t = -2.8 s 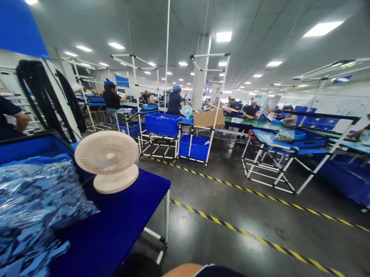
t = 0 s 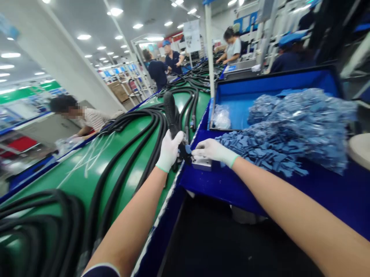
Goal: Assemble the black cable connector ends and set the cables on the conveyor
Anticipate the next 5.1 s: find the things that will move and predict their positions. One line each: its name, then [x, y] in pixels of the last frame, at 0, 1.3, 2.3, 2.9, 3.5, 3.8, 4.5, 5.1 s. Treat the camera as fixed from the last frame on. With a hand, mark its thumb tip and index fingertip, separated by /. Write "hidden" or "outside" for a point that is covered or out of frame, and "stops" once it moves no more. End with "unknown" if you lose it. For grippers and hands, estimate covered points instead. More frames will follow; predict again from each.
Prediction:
black corrugated cable with connector: hidden [123, 153] [162, 150] [167, 152] [170, 150] stops
yellow and black pliers: [268, 192] [268, 192] [219, 175] [215, 176] [218, 175] [216, 174] [244, 183] [244, 183]
left hand: [182, 132]/[180, 133] [145, 181]/[138, 174] [212, 170]/[212, 164] [217, 173]/[217, 168] [230, 163]/[230, 152] [232, 163]/[231, 153] [234, 186]/[242, 185] [237, 189]/[233, 181]
right hand: [194, 152]/[198, 154] [187, 223]/[173, 204] [245, 194]/[226, 178] [244, 195]/[230, 188] [237, 193]/[233, 187] [242, 189]/[235, 186] [240, 196]/[238, 174] [247, 192]/[249, 176]

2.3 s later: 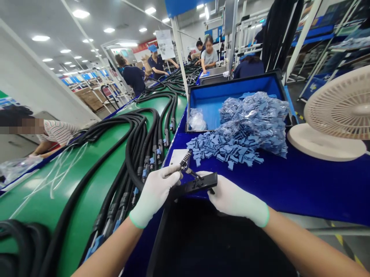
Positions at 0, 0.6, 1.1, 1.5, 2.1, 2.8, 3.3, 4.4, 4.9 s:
black corrugated cable with connector: [128, 160] [134, 161] [137, 159] [138, 160] [141, 160] [139, 161] [131, 134] [143, 102] [145, 101]
yellow and black pliers: [195, 176] [192, 178] [195, 176] [194, 176] [219, 180] stops
left hand: [180, 172]/[182, 167] [186, 175]/[188, 170] [197, 163]/[198, 154] [197, 163]/[198, 155] [201, 184]/[208, 182] [205, 187]/[203, 180] [163, 153]/[162, 151] [170, 140]/[168, 137] [170, 139]/[169, 137]
right hand: [211, 190]/[193, 178] [211, 191]/[198, 187] [205, 190]/[202, 185] [211, 186]/[205, 184] [206, 192]/[205, 173] [211, 188]/[214, 173] [232, 168]/[234, 166] [175, 156]/[171, 154] [166, 158]/[175, 157]

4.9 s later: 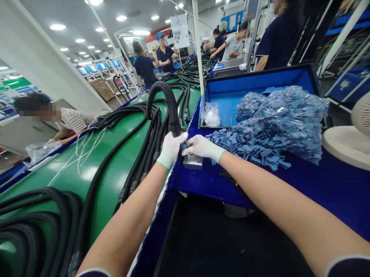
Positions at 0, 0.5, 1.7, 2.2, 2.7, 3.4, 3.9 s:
black corrugated cable with connector: [165, 90] [87, 176] hidden hidden hidden hidden hidden
black corrugated cable with connector: hidden hidden [153, 178] hidden hidden [143, 163] [143, 161]
yellow and black pliers: [229, 178] [229, 178] [229, 178] hidden hidden [220, 182] [221, 179]
small blue plastic clip: [184, 145] [103, 227] hidden hidden hidden hidden hidden
left hand: [188, 133]/[186, 132] [102, 195]/[104, 193] [185, 224]/[189, 215] unknown

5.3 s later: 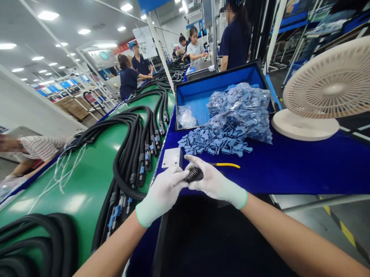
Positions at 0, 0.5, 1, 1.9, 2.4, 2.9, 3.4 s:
black corrugated cable with connector: [118, 175] [119, 175] [112, 157] [116, 112] [116, 110] [118, 107] [74, 200]
small blue plastic clip: hidden hidden hidden hidden [186, 153] [159, 150] outside
left hand: [186, 180]/[192, 178] [189, 183]/[187, 163] [155, 167]/[156, 163] [159, 138]/[157, 138] [159, 139]/[158, 137] [160, 140]/[159, 138] [76, 232]/[86, 222]
right hand: [190, 187]/[185, 157] [197, 187]/[189, 164] [201, 178]/[199, 173] [215, 155]/[217, 153] [189, 154]/[186, 151] [159, 158]/[166, 158] [165, 161]/[166, 160]

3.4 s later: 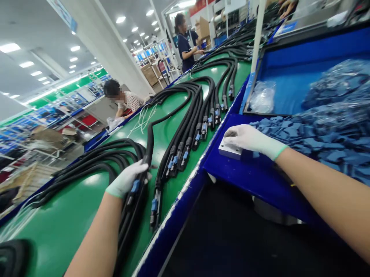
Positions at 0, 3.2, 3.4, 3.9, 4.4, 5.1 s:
black corrugated cable with connector: hidden [140, 160] [135, 142] [172, 143] [167, 137] [167, 140]
yellow and black pliers: [307, 184] [307, 184] [307, 184] [307, 184] [293, 172] [257, 172]
left hand: [149, 165]/[153, 161] [146, 196]/[149, 190] [176, 171]/[173, 174] unknown
right hand: [226, 140]/[226, 139] [206, 182]/[201, 172] [200, 213]/[192, 186] [268, 248]/[270, 235] [307, 192]/[314, 189] [260, 201]/[240, 177]

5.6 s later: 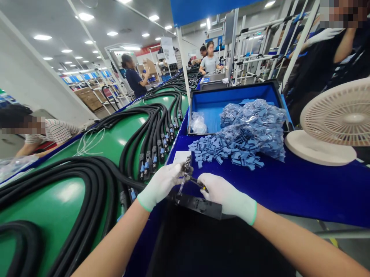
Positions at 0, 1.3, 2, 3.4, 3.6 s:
black corrugated cable with connector: [113, 169] [128, 165] [129, 168] [138, 117] [141, 114]
yellow and black pliers: [199, 184] [233, 175] stops
small blue plastic clip: hidden hidden hidden [205, 158] [185, 154]
left hand: [182, 166]/[190, 163] [200, 185]/[208, 180] [200, 190]/[205, 165] [176, 139]/[173, 137] [176, 139]/[174, 137]
right hand: [204, 191]/[203, 190] [208, 193]/[205, 176] [207, 197]/[201, 173] [205, 160]/[201, 156] [188, 158]/[183, 156]

